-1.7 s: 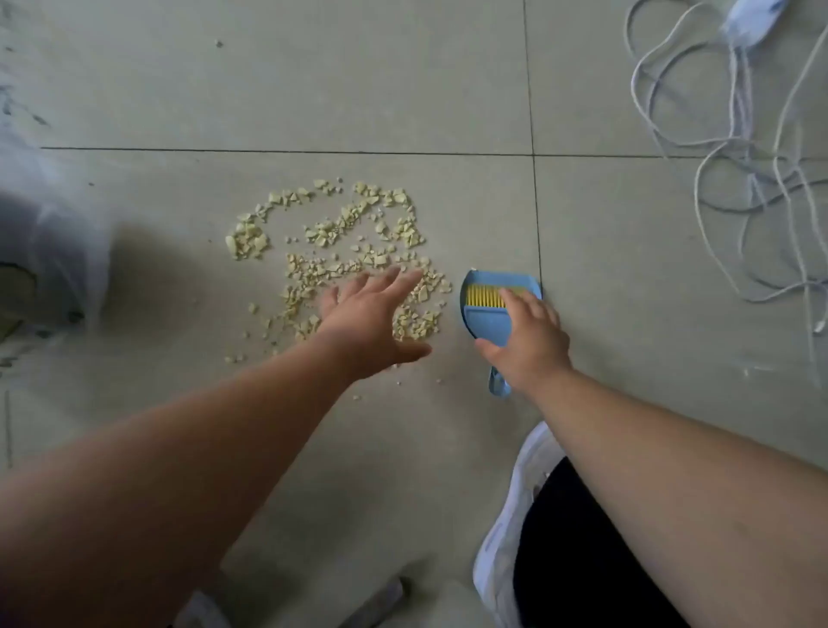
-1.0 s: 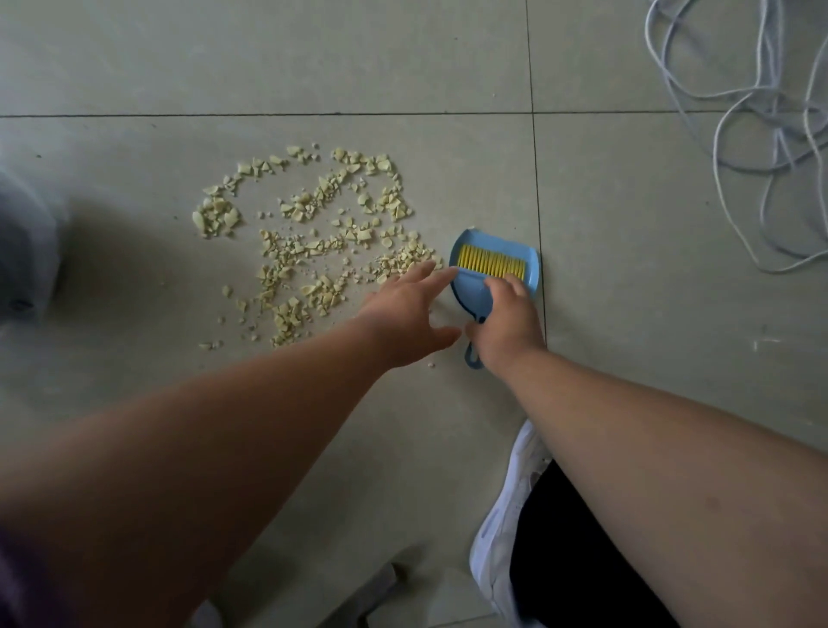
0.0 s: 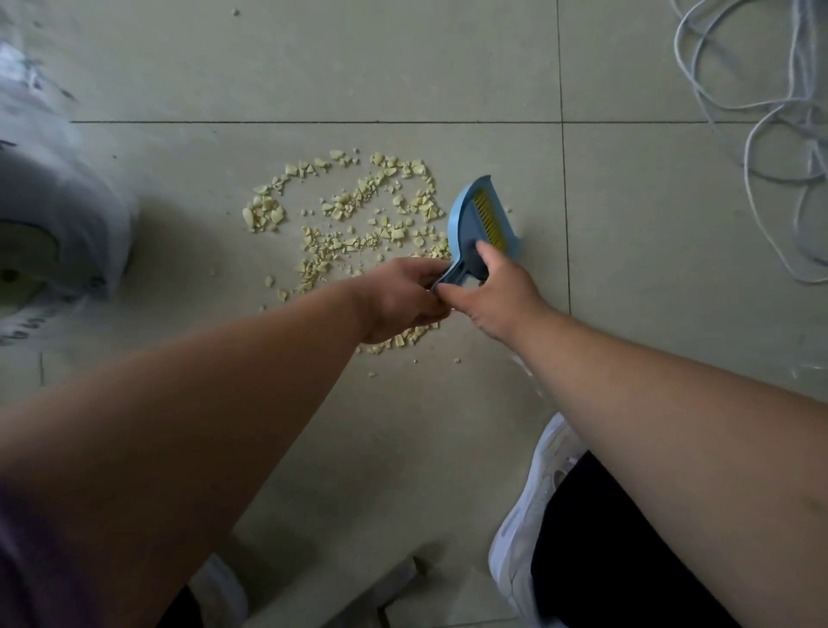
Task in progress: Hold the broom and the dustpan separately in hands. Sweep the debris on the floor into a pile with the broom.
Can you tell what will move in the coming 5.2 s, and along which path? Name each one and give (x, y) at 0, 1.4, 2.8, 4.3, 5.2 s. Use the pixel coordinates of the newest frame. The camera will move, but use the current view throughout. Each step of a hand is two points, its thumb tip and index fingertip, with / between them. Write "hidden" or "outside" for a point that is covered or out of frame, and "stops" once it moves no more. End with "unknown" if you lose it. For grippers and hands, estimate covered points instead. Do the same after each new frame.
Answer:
blue dustpan: (474, 230) (323, 130) (123, 337) (150, 342) (198, 318)
blue hand broom with yellow bristles: (481, 233) (372, 121) (242, 329) (227, 291) (296, 265)
left hand: (443, 313)/(468, 287) (260, 235)/(296, 205) (75, 365)/(73, 377) (113, 371)/(98, 398) (162, 350)/(153, 375)
right hand: (435, 284)/(480, 237) (399, 185)/(383, 165) (260, 324)/(259, 310) (252, 284)/(248, 268) (328, 266)/(322, 249)

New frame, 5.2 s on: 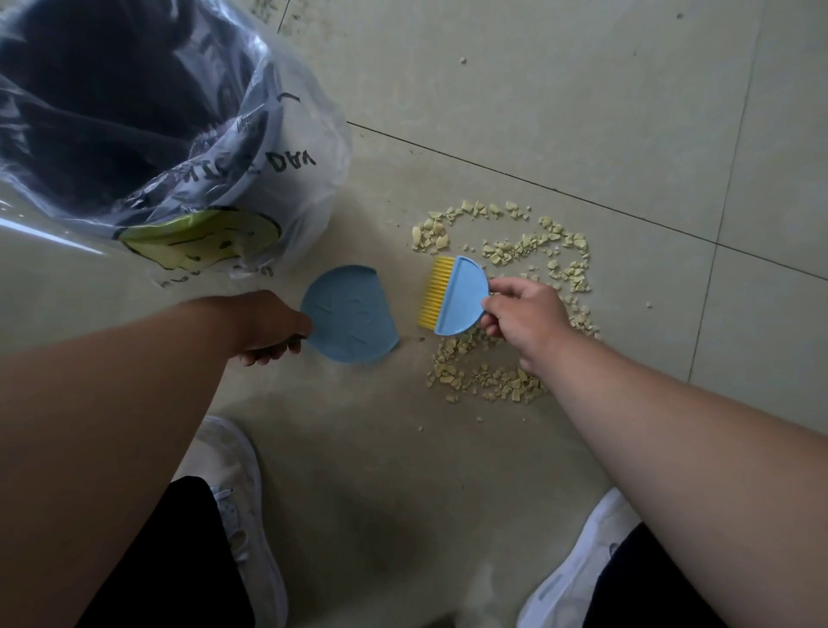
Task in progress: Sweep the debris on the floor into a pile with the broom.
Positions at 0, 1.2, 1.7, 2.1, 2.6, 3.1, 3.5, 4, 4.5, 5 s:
blue dustpan: (349, 313) (358, 276) (367, 284) (370, 295) (349, 285) (369, 291) (396, 259) (410, 232) (411, 241) (411, 267)
blue hand broom with yellow bristles: (457, 295) (451, 218) (511, 265) (496, 263) (429, 255) (521, 283) (507, 235) (494, 203) (548, 219) (551, 294)
left hand: (308, 333)/(290, 354) (318, 292)/(316, 298) (330, 298)/(323, 303) (325, 304)/(317, 316) (305, 295)/(301, 308) (326, 301)/(322, 312) (354, 278)/(357, 288) (369, 273)/(364, 234) (367, 274)/(371, 243) (367, 298)/(374, 270)
right hand: (491, 306)/(486, 288) (483, 225)/(486, 224) (536, 286)/(533, 296) (521, 286)/(518, 292) (453, 267)/(451, 276) (546, 297)/(544, 305) (534, 255)/(527, 256) (526, 216)/(530, 213) (573, 238)/(574, 237) (565, 320)/(563, 339)

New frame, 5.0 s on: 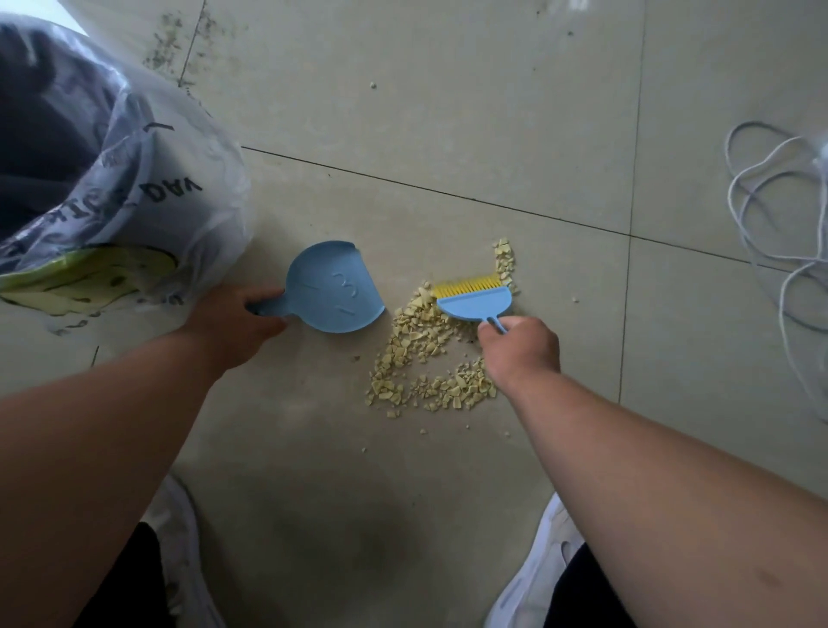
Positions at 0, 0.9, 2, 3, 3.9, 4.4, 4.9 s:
blue dustpan: (333, 287) (340, 278) (356, 269) (318, 298) (329, 311) stops
blue hand broom with yellow bristles: (474, 299) (512, 243) (588, 257) (493, 300) (565, 354) (520, 353) (535, 428)
left hand: (289, 323)/(295, 294) (292, 314)/(301, 282) (310, 286)/(316, 265) (268, 299)/(277, 289) (270, 306)/(273, 295) (275, 306)/(280, 297) (266, 305)/(274, 296)
right hand: (489, 323)/(491, 342) (523, 259)/(520, 272) (614, 276)/(611, 276) (506, 324)/(505, 326) (567, 370)/(571, 383) (543, 356)/(546, 385) (548, 422)/(545, 445)

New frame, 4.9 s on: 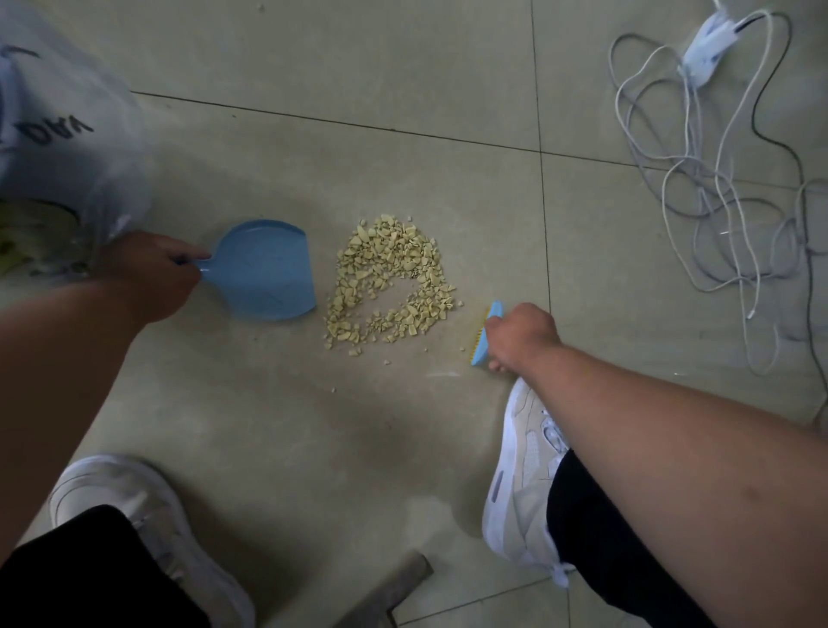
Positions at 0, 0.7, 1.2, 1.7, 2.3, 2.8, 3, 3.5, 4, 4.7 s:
blue dustpan: (263, 269) (263, 272) (263, 272) (259, 275) (256, 278) (258, 278) (256, 279) stops
blue hand broom with yellow bristles: (485, 334) (439, 278) (448, 343) (425, 301) (385, 348) (355, 363) (358, 356) (279, 419) (359, 336) (371, 395)
pale yellow debris flakes: (388, 282) (380, 278) (381, 278) (381, 275) (379, 276) (379, 276) (379, 276) (379, 276) (384, 266) (386, 270)
left hand: (195, 267)/(203, 257) (199, 269)/(202, 259) (199, 265)/(201, 254) (199, 273)/(200, 265) (186, 272)/(194, 266) (183, 271)/(199, 265) (185, 273)/(199, 268) (186, 276)/(189, 267) (200, 275)/(194, 273) (204, 278)/(196, 278)
right hand: (495, 326)/(496, 346) (462, 271)/(452, 296) (470, 337)/(458, 362) (446, 298)/(433, 320) (407, 345)/(406, 362) (382, 368)/(381, 381) (385, 361)/(382, 371) (310, 405)/(305, 411) (390, 316)/(396, 326) (401, 370)/(406, 376)

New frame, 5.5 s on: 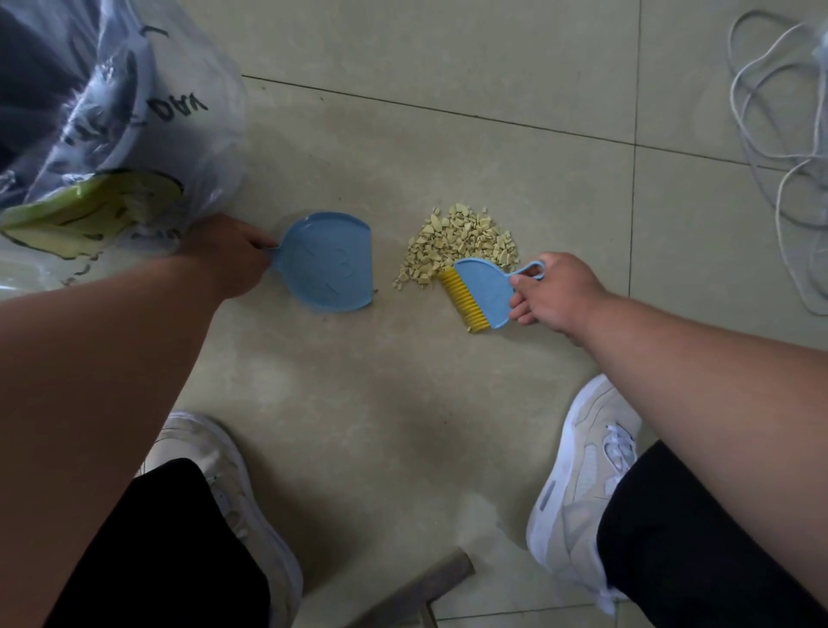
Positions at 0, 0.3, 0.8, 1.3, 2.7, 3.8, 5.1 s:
blue dustpan: (326, 262) (325, 262) (307, 262) (310, 263) (323, 272) (330, 274) (337, 275)
blue hand broom with yellow bristles: (479, 294) (443, 316) (402, 290) (465, 279) (445, 276) (482, 223) (425, 221)
left hand: (286, 256)/(280, 256) (281, 255)/(276, 248) (263, 258)/(259, 257) (264, 259)/(260, 257) (277, 267)/(273, 260) (282, 268)/(278, 269) (283, 272)/(284, 279)
right hand: (514, 278)/(516, 283) (479, 306)/(479, 315) (437, 277)/(435, 287) (500, 274)/(499, 282) (481, 261)/(480, 270) (518, 242)/(497, 258) (460, 241)/(442, 271)

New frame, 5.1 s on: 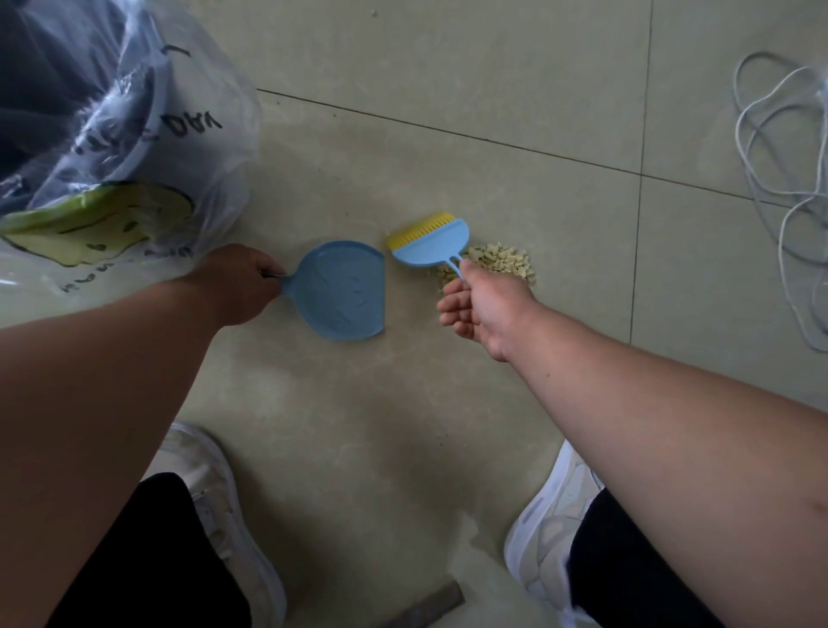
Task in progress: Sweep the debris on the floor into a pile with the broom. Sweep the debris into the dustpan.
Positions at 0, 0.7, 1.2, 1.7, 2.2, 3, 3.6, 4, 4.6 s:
blue dustpan: (339, 290) (356, 281) (384, 276) (391, 272) (385, 278) (391, 279) (396, 282) (388, 284) (379, 307)
blue hand broom with yellow bristles: (431, 241) (477, 259) (594, 252) (574, 271) (559, 274) (534, 265) (472, 269) (481, 251) (501, 311)
pale yellow debris flakes: (494, 264) (494, 264) (494, 264) (494, 264) (494, 264) (490, 280) (447, 285) (438, 290) (441, 300)
left hand: (285, 285)/(286, 291) (297, 285)/(297, 291) (337, 270)/(343, 254) (346, 270)/(348, 273) (341, 276)/(345, 263) (354, 276)/(356, 250) (359, 282)/(362, 256) (343, 281)/(346, 276) (339, 299)/(339, 296)
right hand: (465, 263)/(445, 292) (525, 269)/(514, 290) (619, 243)/(644, 267) (581, 258)/(590, 272) (570, 273)/(567, 277) (549, 263)/(543, 267) (487, 268)/(484, 274) (495, 250)/(492, 255) (512, 309)/(512, 316)

